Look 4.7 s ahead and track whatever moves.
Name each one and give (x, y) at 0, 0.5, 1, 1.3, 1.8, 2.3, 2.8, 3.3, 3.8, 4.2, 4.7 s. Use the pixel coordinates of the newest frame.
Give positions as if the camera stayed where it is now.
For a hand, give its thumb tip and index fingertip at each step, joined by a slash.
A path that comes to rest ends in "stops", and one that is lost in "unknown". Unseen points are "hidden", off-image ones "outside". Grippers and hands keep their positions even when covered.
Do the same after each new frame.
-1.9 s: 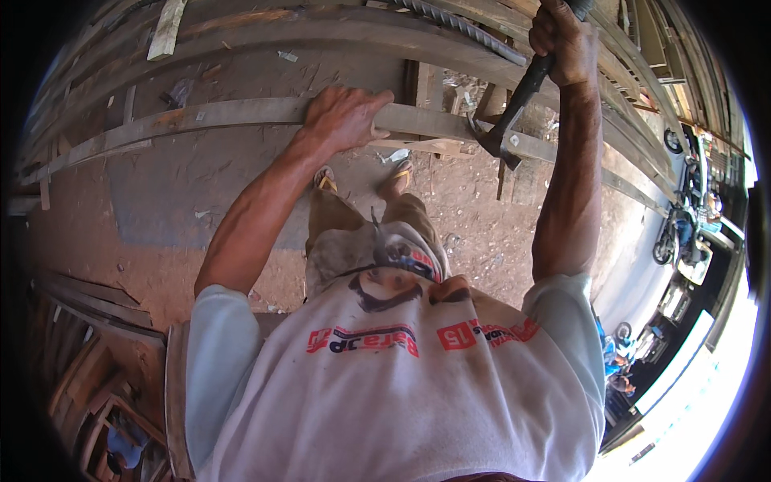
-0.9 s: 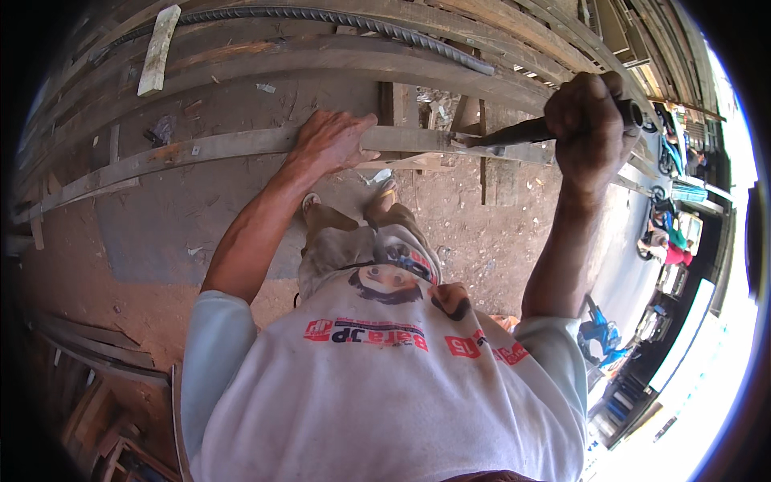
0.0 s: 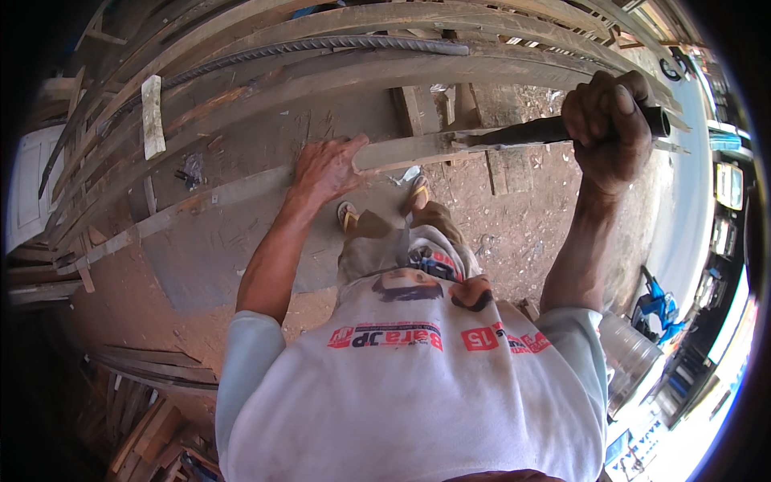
claw hammer with black pipe handle: (536, 131) (551, 131) (519, 114) (600, 135) (575, 166) (540, 186) (500, 184) (498, 221) (479, 176) (463, 153) (439, 145)
left hand: (373, 175)/(362, 143) (379, 174)/(367, 142) (384, 165)/(371, 136) (381, 173)/(362, 143) (388, 176)/(376, 135) (408, 193)/(409, 183) (326, 150)/(312, 134) (318, 174)/(291, 142) (340, 174)/(308, 141) (347, 174)/(311, 140) (347, 173)/(315, 143)
right hand: (607, 89)/(603, 104) (622, 90)/(617, 112) (558, 71)/(564, 89) (607, 114)/(592, 114) (683, 174)/(673, 181) (663, 210)/(646, 199) (464, 178)/(489, 179) (458, 206)/(485, 199) (523, 180)/(522, 155) (541, 92)/(524, 89) (507, 63)/(497, 77)

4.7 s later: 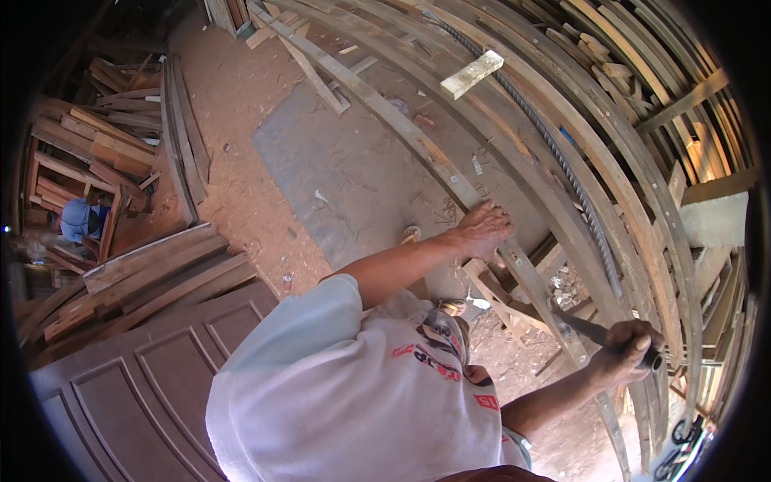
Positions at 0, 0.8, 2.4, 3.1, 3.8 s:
claw hammer with black pipe handle: (593, 333) (588, 328) (561, 362) (508, 394) outside
left hand: (497, 267)/(506, 230) (507, 271)/(517, 261) (482, 253)/(497, 229) (445, 206)/(467, 203) (537, 317)/(570, 300)
right hand: (651, 338)/(636, 336) (644, 331)/(623, 332) (551, 336)/(558, 348) (538, 388)/(522, 388) outside

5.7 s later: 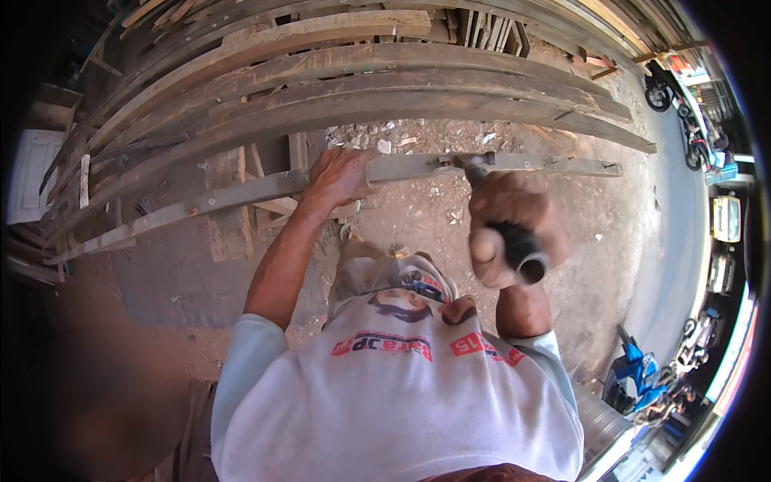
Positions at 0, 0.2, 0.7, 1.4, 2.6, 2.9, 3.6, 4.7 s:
claw hammer with black pipe handle: (496, 217) (483, 102) (469, 106) (555, 170) (564, 167) (518, 141) (520, 140) (519, 128)
right hand: (454, 239)/(480, 219) (509, 0)/(509, 33) (417, 55)/(442, 78) (653, 155)/(626, 151) (641, 149)/(624, 135) (538, 51)/(538, 68) (581, 77)/(575, 86) (592, 65)/(585, 100)

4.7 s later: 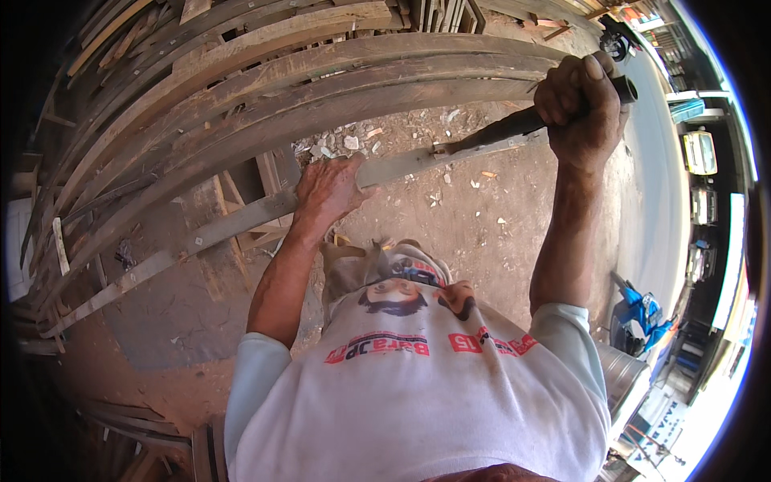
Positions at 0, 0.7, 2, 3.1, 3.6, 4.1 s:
claw hammer with black pipe handle: (516, 124) (588, 153) (494, 169) (529, 128) (504, 127) (519, 124)
right hand: (585, 55)/(577, 89) (686, 161)/(677, 170) (583, 137)/(574, 141) (569, 61)/(560, 86) (598, 77)/(594, 99) (581, 51)/(581, 79)

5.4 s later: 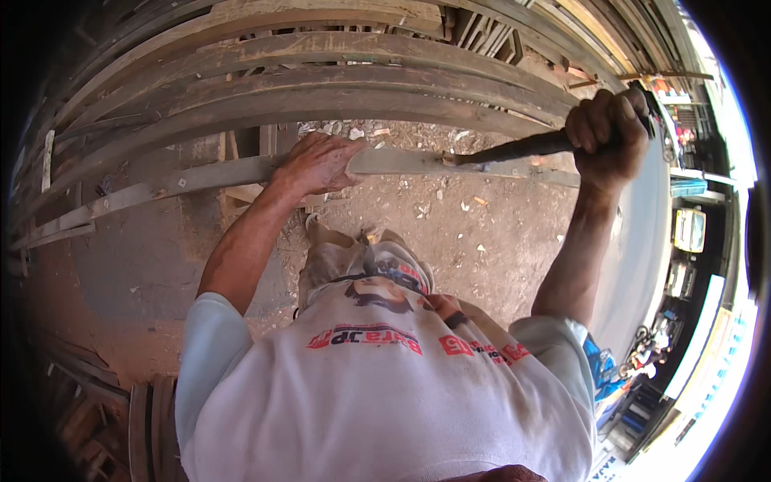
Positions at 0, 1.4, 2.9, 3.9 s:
claw hammer with black pipe handle: (530, 146) (525, 135) (525, 215) (416, 256)
left hand: (354, 184)/(356, 144) (341, 198)/(343, 156) (424, 211)/(426, 189) (345, 259)/(340, 241)
right hand: (593, 56)/(592, 83) (613, 74)/(614, 97) (647, 237)/(633, 238) (401, 253)/(408, 248)

